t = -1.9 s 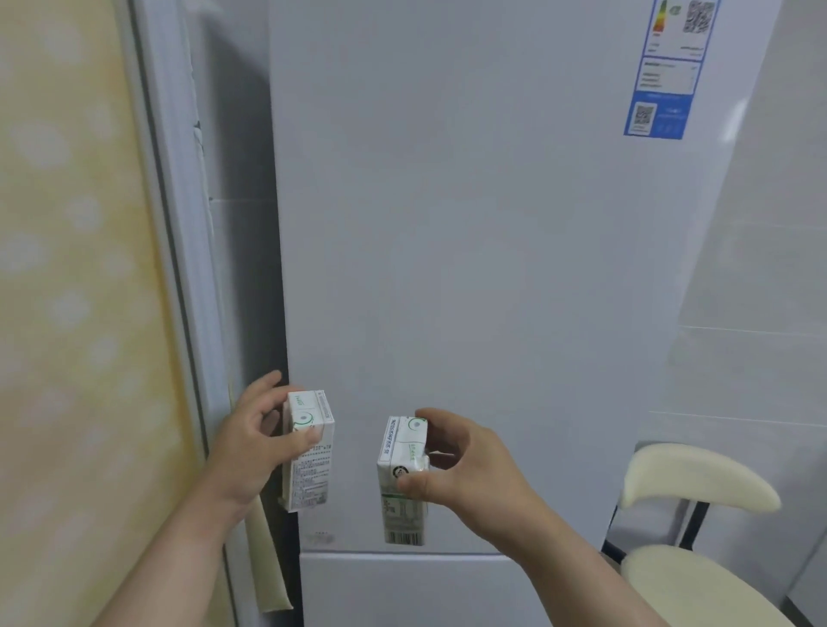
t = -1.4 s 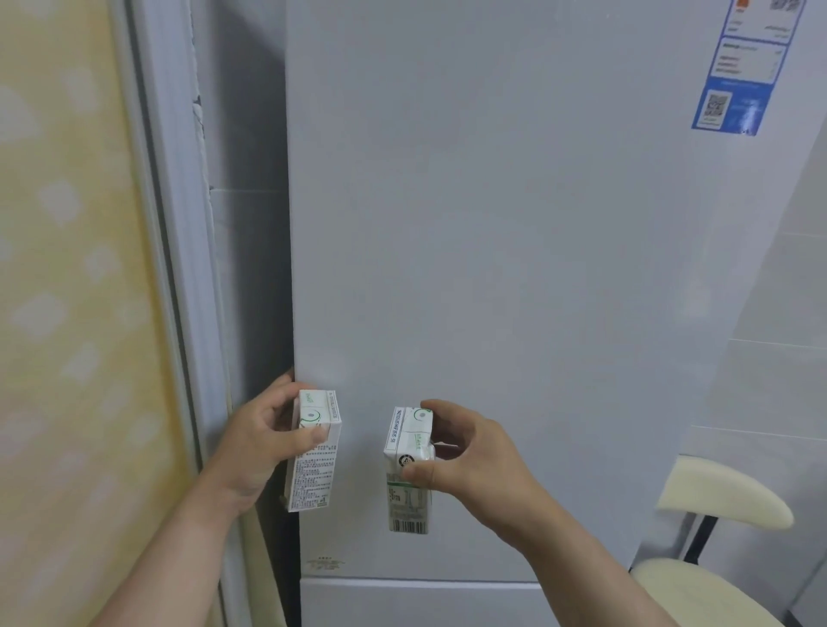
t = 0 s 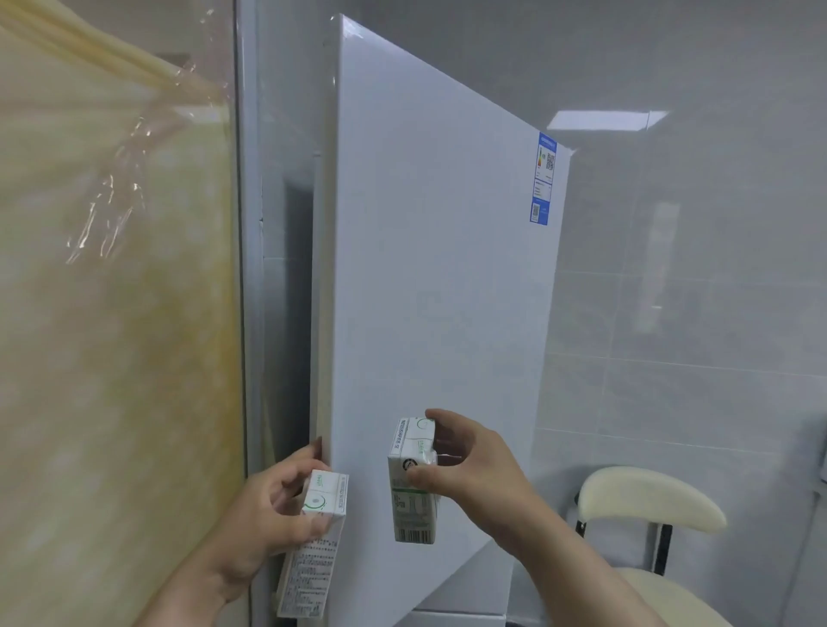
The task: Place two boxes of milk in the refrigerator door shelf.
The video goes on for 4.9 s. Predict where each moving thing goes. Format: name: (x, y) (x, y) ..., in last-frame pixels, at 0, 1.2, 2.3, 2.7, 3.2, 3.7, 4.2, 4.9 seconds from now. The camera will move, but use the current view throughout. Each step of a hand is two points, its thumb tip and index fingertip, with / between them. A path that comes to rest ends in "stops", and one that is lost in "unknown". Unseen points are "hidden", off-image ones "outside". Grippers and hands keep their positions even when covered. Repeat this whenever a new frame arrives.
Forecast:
small white milk carton: (314, 543) outside (641, 577) (621, 532) (531, 410) (523, 372) (544, 385) (530, 407)
small white milk carton with barcode: (413, 480) outside outside outside (614, 460) (586, 412) (591, 424) (565, 440)
white upper refrigerator door: (439, 330) (558, 378) (648, 397) (673, 375) stops
left hand: (335, 533)/(335, 489) outside/(491, 524) (685, 563)/(638, 489) (639, 515)/(622, 464) (533, 398)/(538, 370) (520, 369)/(540, 347) (543, 383)/(568, 365) (529, 408)/(564, 394)
right hand: (408, 482)/(421, 414) (613, 617)/(618, 518) outside (826, 573)/outside (613, 438)/(644, 397) (588, 399)/(623, 377) (589, 414)/(620, 394) (566, 438)/(584, 418)

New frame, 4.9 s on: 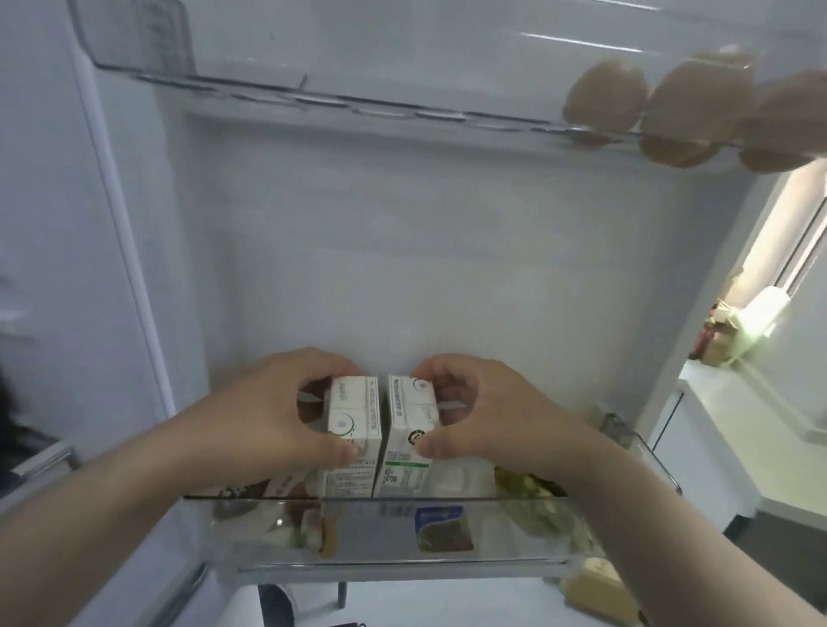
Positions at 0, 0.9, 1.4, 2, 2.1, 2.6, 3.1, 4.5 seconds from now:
small white milk carton: (351, 452) (359, 458) (361, 460) (372, 464) (372, 464) (372, 464) (372, 464) hidden
white upper refrigerator door: (433, 278) (433, 278) (433, 278) (433, 278) (433, 278) (433, 278) (445, 275) (288, 436)
left hand: (365, 461)/(382, 381) (364, 471)/(372, 406) (369, 472)/(372, 404) (440, 431)/(450, 369) (487, 452)/(495, 409) (687, 419)/(669, 325) (697, 482)/(630, 401) unknown
right hand: (418, 450)/(411, 397) (425, 456)/(403, 409) (417, 461)/(405, 387) (527, 388)/(514, 364) (556, 374)/(551, 353) (797, 305)/(781, 270) (716, 284)/(716, 232) unknown

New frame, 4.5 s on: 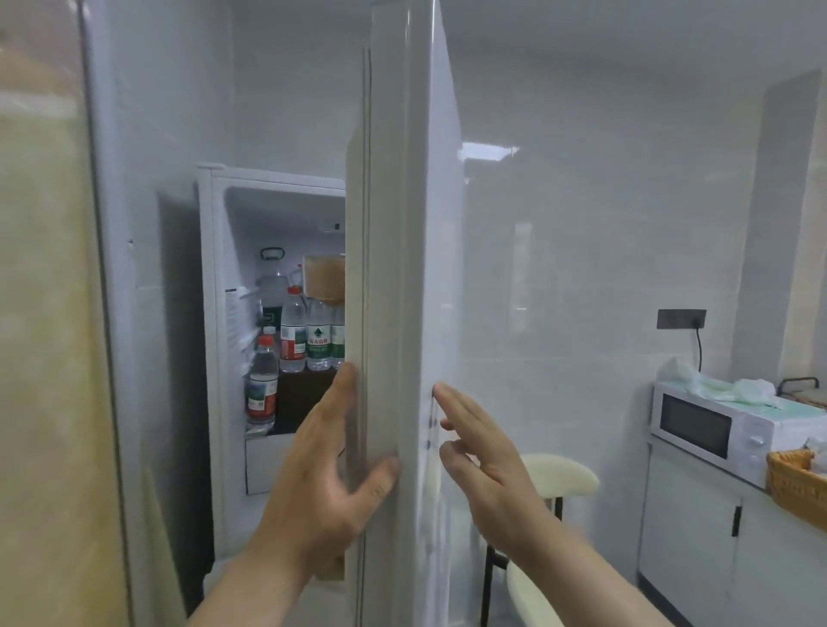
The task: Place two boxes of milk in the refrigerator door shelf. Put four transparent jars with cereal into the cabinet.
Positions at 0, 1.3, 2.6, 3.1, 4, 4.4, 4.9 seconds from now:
white upper refrigerator door: (404, 349) (339, 336) (341, 349) (341, 349) hidden hidden hidden
left hand: (407, 464)/(351, 360) (269, 367)/(253, 311) (333, 394)/(340, 383) (496, 468)/(503, 455) outside outside unknown
right hand: (442, 444)/(431, 386) (328, 341)/(330, 303) (414, 392)/(406, 374) (622, 496)/(611, 470) outside unknown

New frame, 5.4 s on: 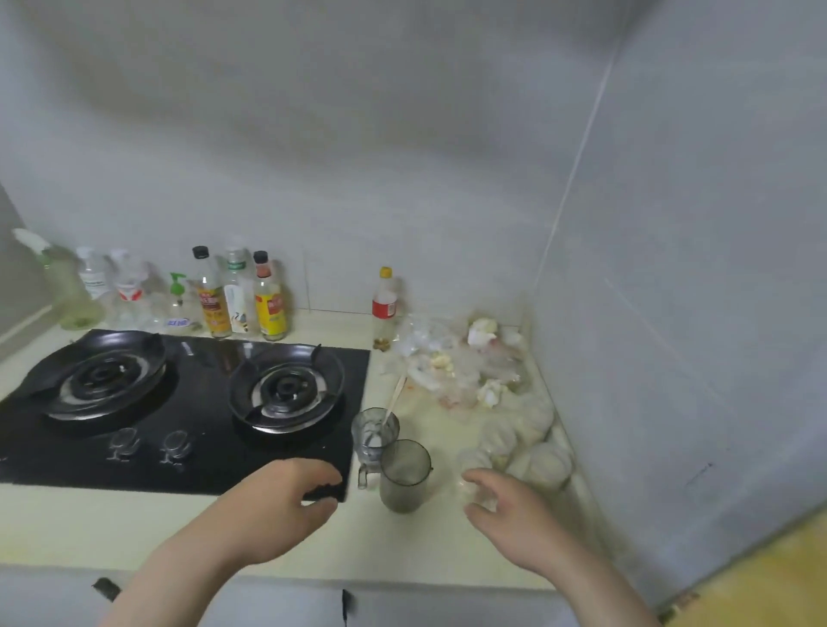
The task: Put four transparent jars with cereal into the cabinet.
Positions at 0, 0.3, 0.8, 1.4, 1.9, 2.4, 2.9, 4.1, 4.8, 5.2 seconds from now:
transparent cereal jar: (473, 472) (473, 472) (477, 478) (489, 438) (439, 243) outside outside outside hidden hidden
transparent cereal jar: (509, 502) (509, 502) (509, 514) (536, 479) (526, 255) outside outside outside outside hidden
left hand: (334, 497)/(344, 483) (395, 447)/(403, 449) (482, 471)/(490, 448) (498, 440)/(508, 401) (443, 212)/(451, 168) outside outside outside unknown
right hand: (466, 503)/(459, 471) (494, 486)/(491, 462) (498, 505)/(506, 474) (530, 477)/(537, 419) (529, 231)/(539, 179) outside outside outside unknown

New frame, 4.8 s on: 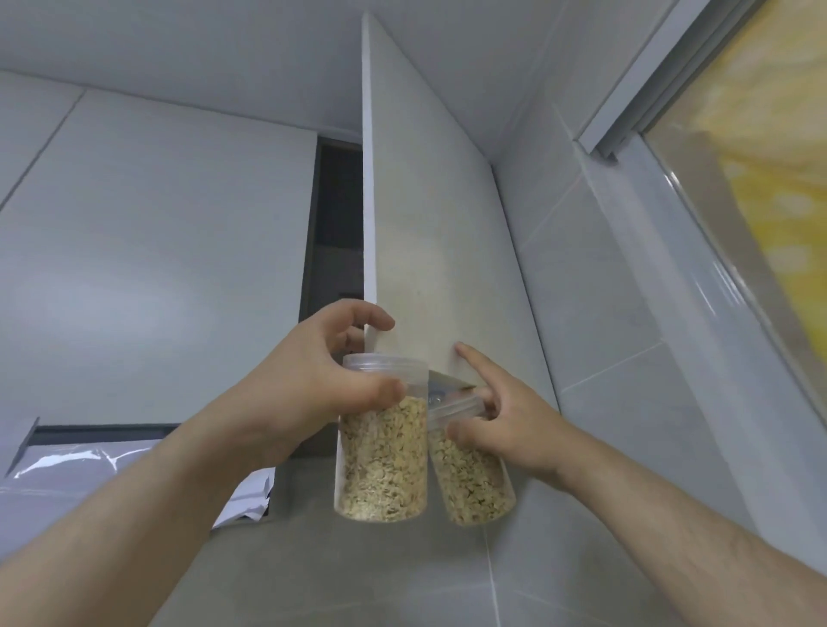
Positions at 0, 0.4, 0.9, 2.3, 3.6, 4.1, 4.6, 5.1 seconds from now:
transparent cereal jar: (382, 440) (492, 418) (770, 404) (455, 461) (337, 378) (329, 379) stops
transparent cereal jar: (469, 462) (560, 437) (808, 426) (690, 517) (378, 380) (372, 380) stops
white cabinet door: (439, 246) (511, 189) (673, 121) (561, 238) stops
left hand: (400, 398)/(404, 326) (514, 364)/(475, 324) (787, 337)/(742, 297) (484, 411)/(447, 396) (358, 342)/(345, 337) (347, 346)/(334, 347) (337, 348)/(336, 338) (341, 349)/(335, 325)
right hand: (442, 431)/(451, 333) (516, 403)/(510, 291) (697, 373)/(672, 293) (637, 472)/(636, 439) (372, 359)/(372, 347) (373, 380)/(370, 341) (372, 390)/(369, 341) (382, 377)/(386, 341)

